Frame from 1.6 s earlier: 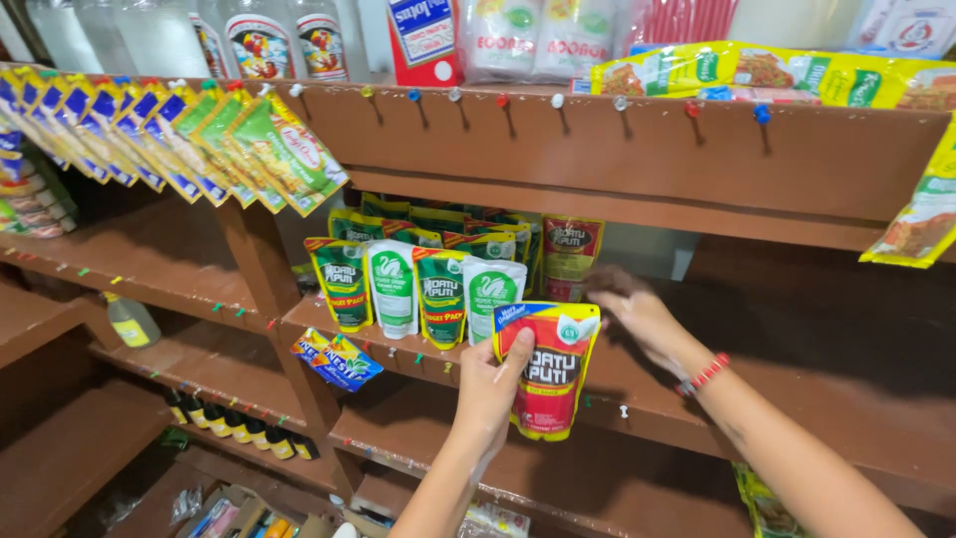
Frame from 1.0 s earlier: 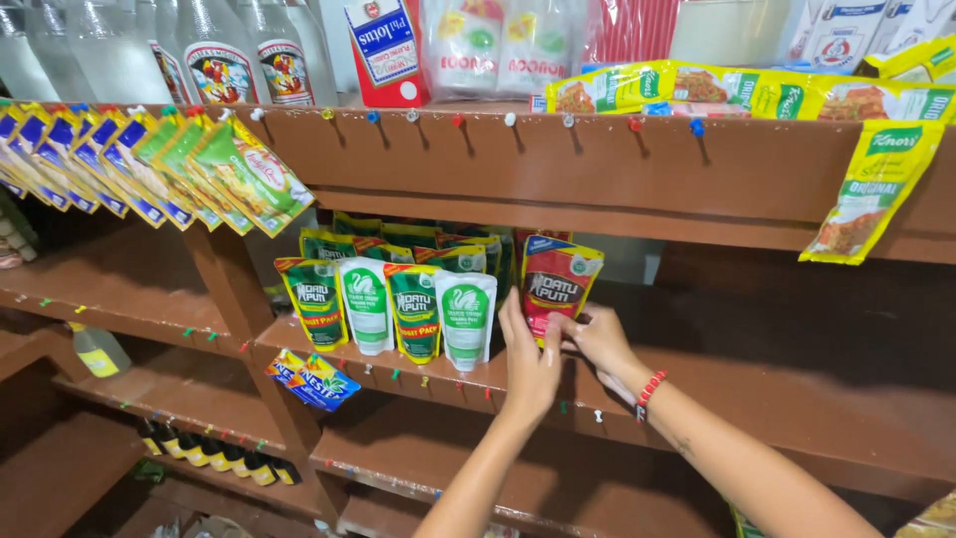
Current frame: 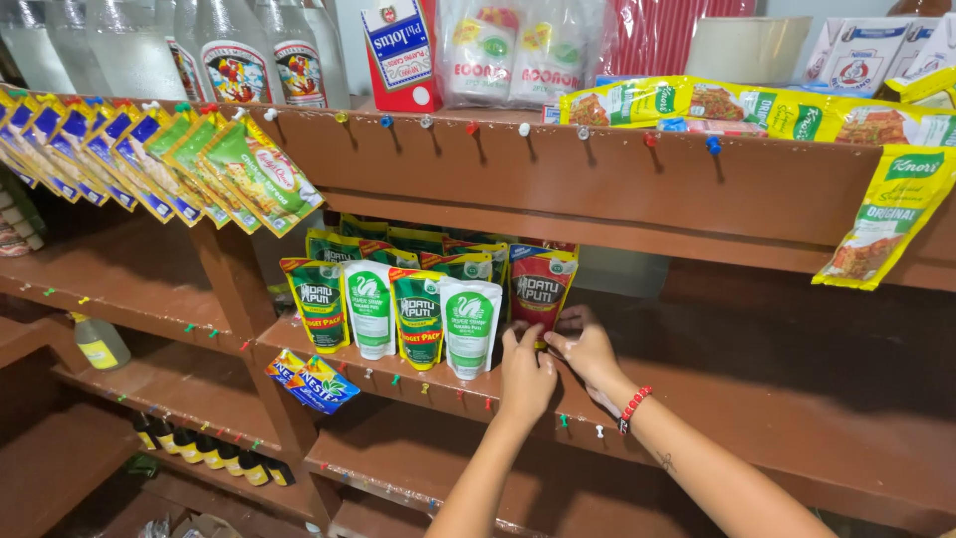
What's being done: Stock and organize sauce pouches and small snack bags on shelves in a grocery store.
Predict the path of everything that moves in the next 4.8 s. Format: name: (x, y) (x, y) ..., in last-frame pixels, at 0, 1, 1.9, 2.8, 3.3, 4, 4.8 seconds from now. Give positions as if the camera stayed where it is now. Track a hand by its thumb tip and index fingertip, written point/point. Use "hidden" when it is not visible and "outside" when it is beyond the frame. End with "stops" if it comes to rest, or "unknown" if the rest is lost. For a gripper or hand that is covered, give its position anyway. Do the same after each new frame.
red Datu Puti sauce pouch: (539, 288) (619, 198) stops
left hand: (543, 356)/(539, 325) (425, 504)/(436, 479) outside outside outside outside outside
right hand: (548, 337)/(560, 320) (449, 482)/(447, 466) outside outside outside outside outside

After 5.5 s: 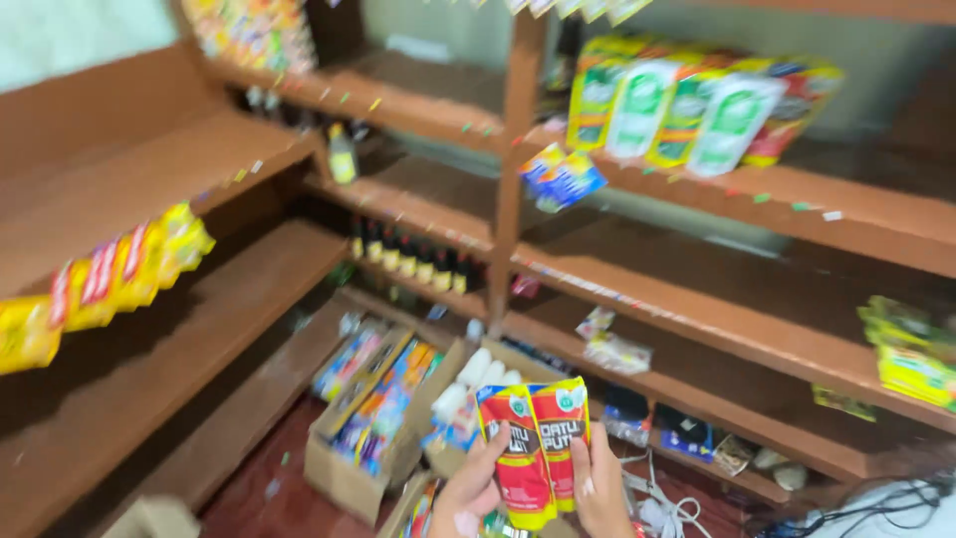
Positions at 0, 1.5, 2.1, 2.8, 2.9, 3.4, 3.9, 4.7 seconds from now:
red Datu Puti sauce pouch: (517, 454) (788, 230) (802, 214) (898, 155) (865, 151) (824, 156) (828, 153) (873, 122)
red Datu Puti sauce pouch: (562, 441) (804, 147) (849, 122) stops
left hand: (506, 425)/(520, 409) (758, 216)/(760, 217) (778, 201)/(775, 207) (874, 185)/(837, 154) (849, 189)/(828, 159) (814, 187)/(807, 169) (817, 194)/(805, 158) (824, 219)/(843, 192)
right hand: (576, 439)/(573, 433) (792, 148)/(787, 157) (833, 180)/(827, 173) (871, 180)/(862, 176) (849, 175)/(850, 166) (820, 178)/(820, 165) (820, 184)/(820, 178) (861, 192)/(864, 187)

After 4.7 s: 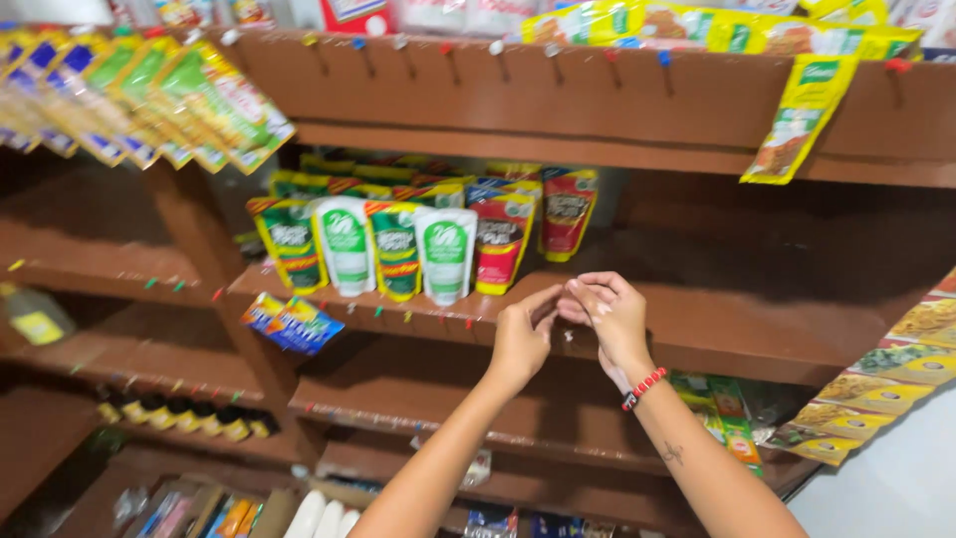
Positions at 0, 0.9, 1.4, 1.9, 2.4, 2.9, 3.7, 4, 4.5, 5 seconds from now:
left hand: (552, 319)/(561, 288) outside outside outside outside outside outside outside outside outside
right hand: (573, 288)/(578, 280) outside outside outside outside outside outside outside outside outside

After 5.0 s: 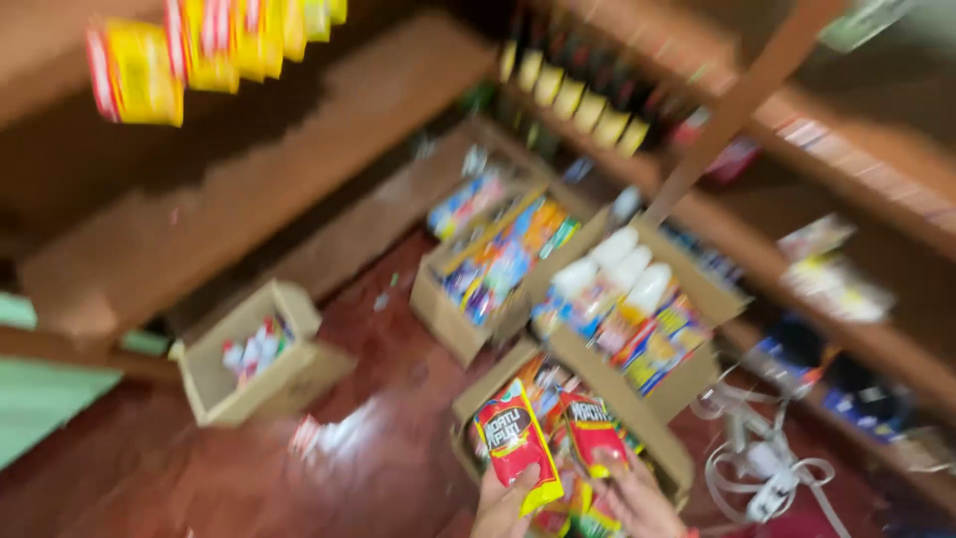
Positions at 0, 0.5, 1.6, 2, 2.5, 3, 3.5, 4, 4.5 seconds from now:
red Datu Puti sauce pouch: (517, 447) outside outside outside outside hidden outside outside outside
red Datu Puti sauce pouch: (593, 433) outside hidden hidden outside hidden hidden hidden hidden
left hand: (533, 466)/(528, 435) (856, 491)/(826, 412) outside outside outside outside outside outside outside
right hand: (598, 448)/(595, 427) outside/(913, 500) outside unknown

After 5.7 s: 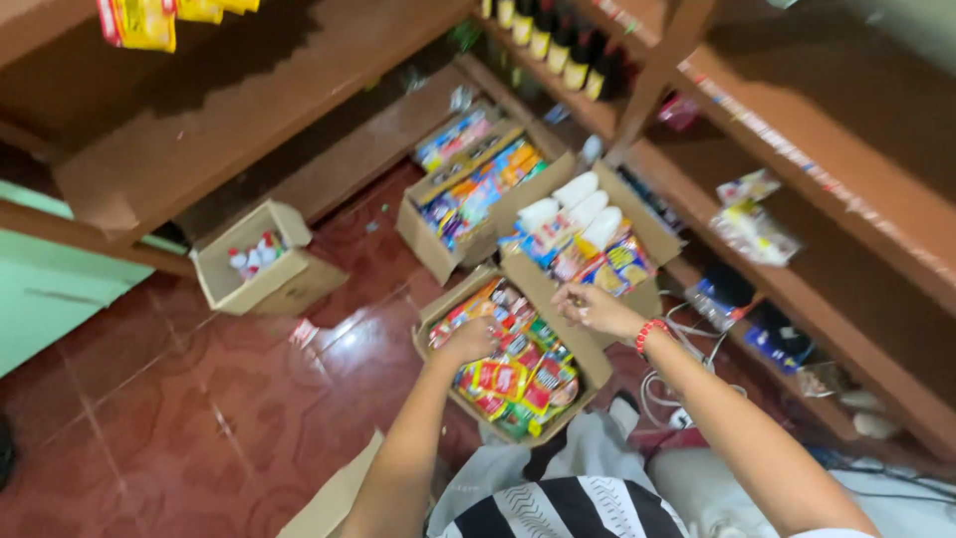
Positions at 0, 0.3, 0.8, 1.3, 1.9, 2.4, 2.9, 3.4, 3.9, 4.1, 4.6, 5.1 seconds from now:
small red and yellow Datu Puti sachet: (500, 377) (500, 377) (482, 364) (461, 351) (461, 351) (461, 351) (461, 351) (461, 356) (500, 316) (493, 329) (478, 327) (478, 327)
green Datu Puti vinegar pouch: hidden (535, 329) (535, 329) (535, 329) (535, 336) (466, 370) (425, 383) (416, 389) (436, 388) (438, 390) (442, 394) (435, 398)
red Datu Puti sauce pouch: (550, 384) (550, 384) (550, 384) (550, 384) (550, 384) (550, 384) (550, 384) (550, 384) (550, 384) (550, 384) (531, 393) (454, 401)
left hand: (495, 343)/(498, 334) (444, 395)/(445, 396) (446, 389)/(450, 382) (447, 390)/(452, 381) (451, 376)/(456, 370) (455, 361)/(469, 362) (424, 369)/(428, 371) (414, 374)/(419, 375) (435, 372)/(437, 370) (437, 372)/(441, 370) (438, 374)/(449, 380) (431, 375)/(442, 381)
right hand: (560, 310)/(556, 307) (525, 366)/(525, 366) (495, 383)/(509, 354) (494, 375)/(500, 366) (521, 347)/(526, 334) (463, 379)/(463, 374) (462, 361)/(463, 353) (470, 375)/(463, 357) (507, 326)/(520, 321) (518, 332)/(517, 336) (530, 377)/(536, 381) (475, 371)/(467, 387)

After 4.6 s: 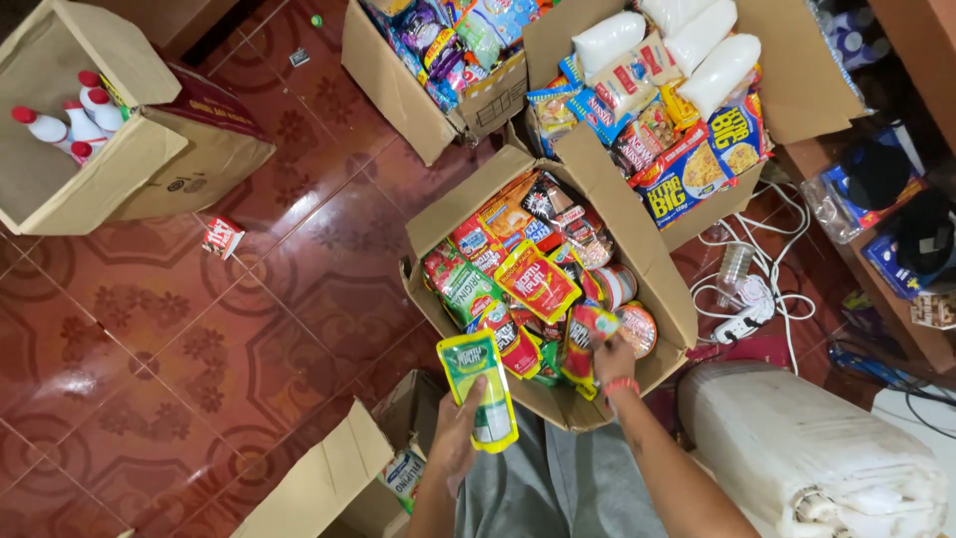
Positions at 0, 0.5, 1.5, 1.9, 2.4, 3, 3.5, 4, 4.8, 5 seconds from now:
green Datu Puti vinegar pouch: (480, 389) (469, 398) (500, 431) (948, 434) hidden hidden hidden hidden hidden hidden
red Datu Puti sauce pouch: (587, 348) (505, 416) outside hidden hidden hidden hidden hidden hidden hidden
red Datu Puti sauce pouch: (508, 339) (490, 332) (709, 463) outside hidden hidden hidden hidden hidden hidden
left hand: (482, 381)/(495, 379) (470, 385)/(486, 388) (490, 398)/(523, 373) outside unknown
right hand: (593, 334)/(598, 336) (521, 339)/(507, 357) (634, 410)/(618, 348) outside unknown

